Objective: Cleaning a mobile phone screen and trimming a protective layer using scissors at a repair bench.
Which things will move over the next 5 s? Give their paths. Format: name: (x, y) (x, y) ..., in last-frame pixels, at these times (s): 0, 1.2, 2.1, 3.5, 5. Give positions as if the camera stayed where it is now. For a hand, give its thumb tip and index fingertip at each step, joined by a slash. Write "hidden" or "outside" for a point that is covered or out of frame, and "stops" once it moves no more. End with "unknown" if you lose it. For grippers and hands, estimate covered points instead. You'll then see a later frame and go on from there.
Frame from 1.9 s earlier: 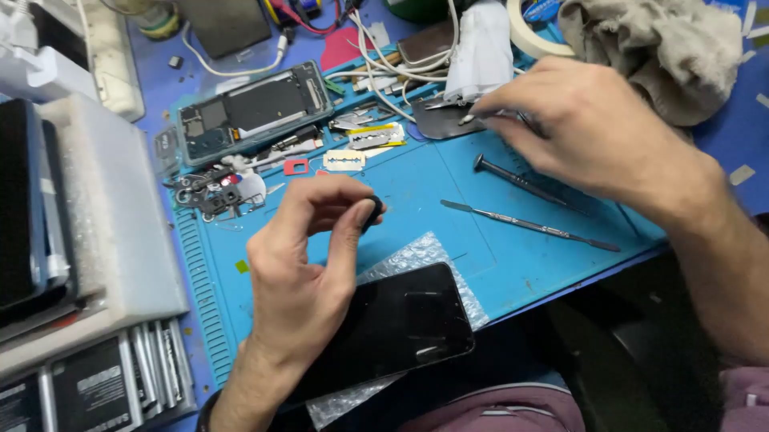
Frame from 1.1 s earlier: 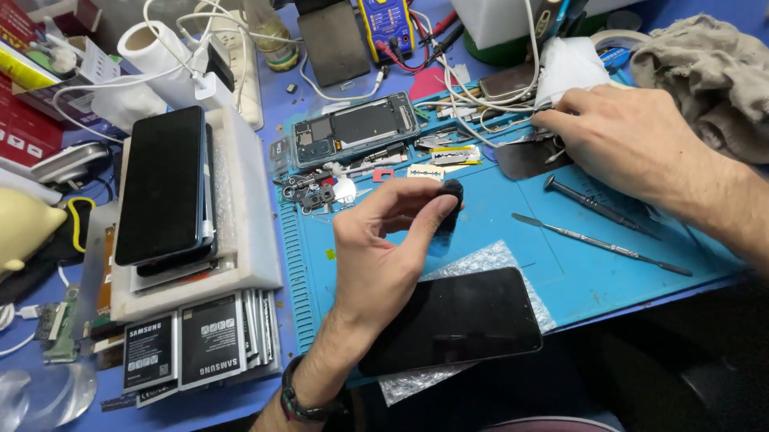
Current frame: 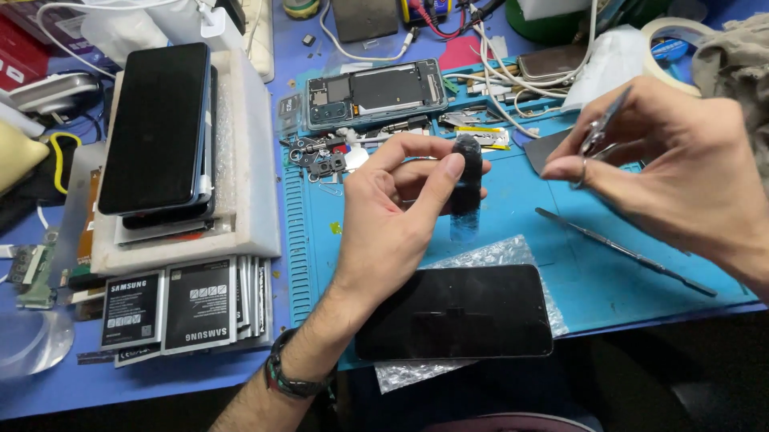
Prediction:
small metal scissors: (595, 136) (504, 206) (502, 212) (506, 208) (502, 219)
dark translucent plastic film strip: (465, 186) (475, 203) (472, 207) (458, 211) (450, 216)
left hand: (461, 163)/(457, 159) (467, 173)/(461, 179) (466, 175)/(463, 178) (465, 179)/(474, 171) (464, 185)/(473, 203)
right hand: (543, 171)/(569, 143) (494, 241)/(484, 224) (484, 245)/(501, 237) (492, 240)/(511, 238) (493, 258)/(516, 253)

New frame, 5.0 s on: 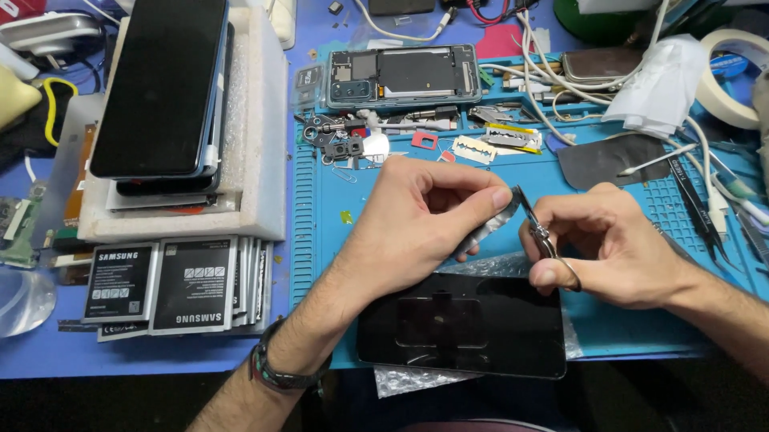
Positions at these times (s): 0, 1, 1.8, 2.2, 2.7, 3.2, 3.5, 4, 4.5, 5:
small metal scissors: (540, 233) (568, 195) (545, 218) (551, 223) stops
dark translucent plastic film strip: (488, 226) (502, 161) (470, 176) (465, 185) (468, 192) (465, 191) (474, 154) stops
left hand: (509, 193)/(515, 214) (518, 179)/(510, 137) (530, 175)/(518, 209) (527, 179)/(529, 208) (529, 190)/(513, 231) (527, 193)/(503, 233) (523, 175)/(515, 209) (524, 178)/(501, 213) (522, 179)/(509, 208) (528, 180)/(498, 223)
right hand: (527, 276)/(548, 271) (539, 226)/(559, 230) (519, 258)/(542, 249) (536, 260)/(547, 257) (542, 270)/(545, 259) (543, 276)/(556, 269) (536, 272)/(556, 268) (525, 271)/(549, 267) (528, 272)/(551, 268) (533, 271)/(553, 268)

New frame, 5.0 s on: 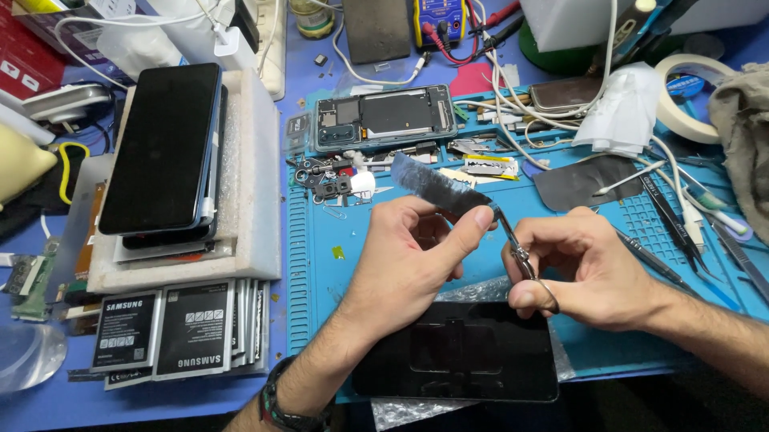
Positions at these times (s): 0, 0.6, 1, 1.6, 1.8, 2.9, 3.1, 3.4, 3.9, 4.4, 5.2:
small metal scissors: (520, 253) (521, 258) (522, 258) (523, 263) (521, 263) (524, 280) (522, 278) (525, 282) (523, 280) (528, 258) (608, 231)
dark translucent plastic film strip: (441, 188) (441, 196) (442, 201) (440, 200) (438, 200) (454, 227) (451, 225) (456, 229) (463, 236) (454, 222) (443, 207)
left hand: (489, 212)/(468, 253) (493, 217)/(438, 272) (494, 221)/(475, 258) (489, 224)/(486, 252) (489, 225)/(432, 266) (497, 258)/(457, 291) (494, 258)/(448, 287) (501, 270)/(434, 291) (504, 277)/(495, 296) (499, 259)/(475, 286) (486, 227)/(489, 257)
right hand: (505, 296)/(528, 291) (511, 299)/(526, 291) (514, 302)/(520, 289) (511, 305)/(531, 298) (508, 309)/(528, 302) (523, 323)/(535, 312) (518, 324)/(534, 310) (519, 327)/(525, 311) (521, 325)/(526, 306) (515, 305)/(525, 289) (599, 255)/(595, 214)

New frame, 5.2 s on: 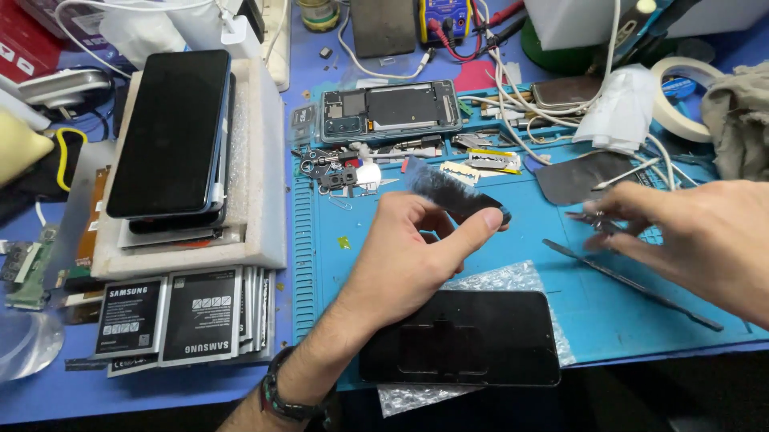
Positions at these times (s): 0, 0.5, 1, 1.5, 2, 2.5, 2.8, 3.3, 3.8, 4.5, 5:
small metal scissors: (607, 224) (600, 239) (598, 247) stops
dark translucent plastic film strip: (457, 194) (471, 190) (548, 203) (585, 206) (556, 265) (586, 306) (546, 302) hidden hidden hidden hidden
left hand: (500, 213)/(500, 244) (510, 224)/(500, 244) (519, 250)/(493, 263) (497, 222)/(494, 207) (530, 263)/(491, 264) (529, 382)/(528, 367) (516, 362)/(514, 347) (523, 360)/(509, 344) (508, 349)/(503, 338) (510, 343)/(507, 338) (509, 342)/(507, 335)
right hand: (598, 247)/(595, 207) (640, 261)/(613, 219) (541, 227)/(543, 134) (603, 211)/(594, 201) (516, 255)/(529, 245) (603, 330)/(582, 292) (566, 323)/(541, 288) (572, 319)/(544, 287) (546, 308)/(519, 285) (547, 301)/(531, 281) (571, 309)/(549, 283)

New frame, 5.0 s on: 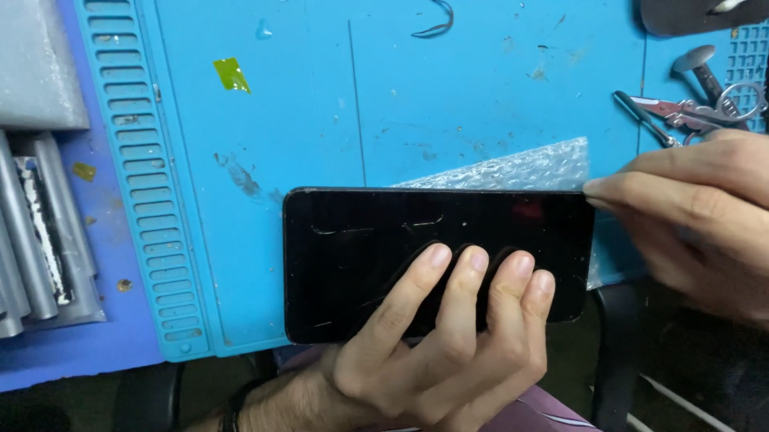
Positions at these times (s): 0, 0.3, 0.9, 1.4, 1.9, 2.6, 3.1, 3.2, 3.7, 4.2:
left hand: (537, 284)/(540, 276) (535, 277)/(541, 275) (552, 302)/(564, 264) (553, 292)/(563, 261) (555, 291)/(564, 259) (553, 285)/(563, 257) stops
right hand: (605, 213)/(590, 174) (648, 191)/(619, 157) (611, 201)/(589, 170) (611, 205)/(584, 164) (598, 204)/(584, 167) (596, 207)/(581, 173) (598, 200)/(584, 170) (598, 199)/(580, 172) (583, 198)/(571, 172) (604, 200)/(584, 174)

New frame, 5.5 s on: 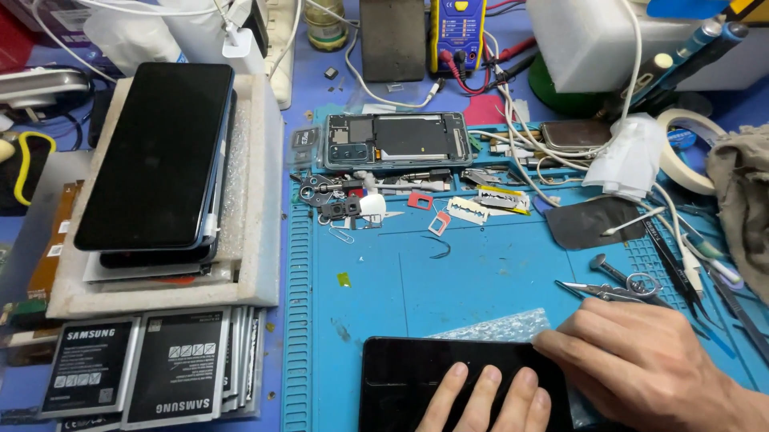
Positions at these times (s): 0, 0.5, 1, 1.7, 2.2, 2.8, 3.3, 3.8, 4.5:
right hand: (552, 358)/(542, 339) (556, 356)/(547, 338) (568, 358)/(556, 341) (567, 358)/(559, 342) (565, 359)/(553, 340) (562, 360)/(550, 341) (559, 356)/(547, 339) (569, 359)/(560, 342) (552, 358)/(542, 343)

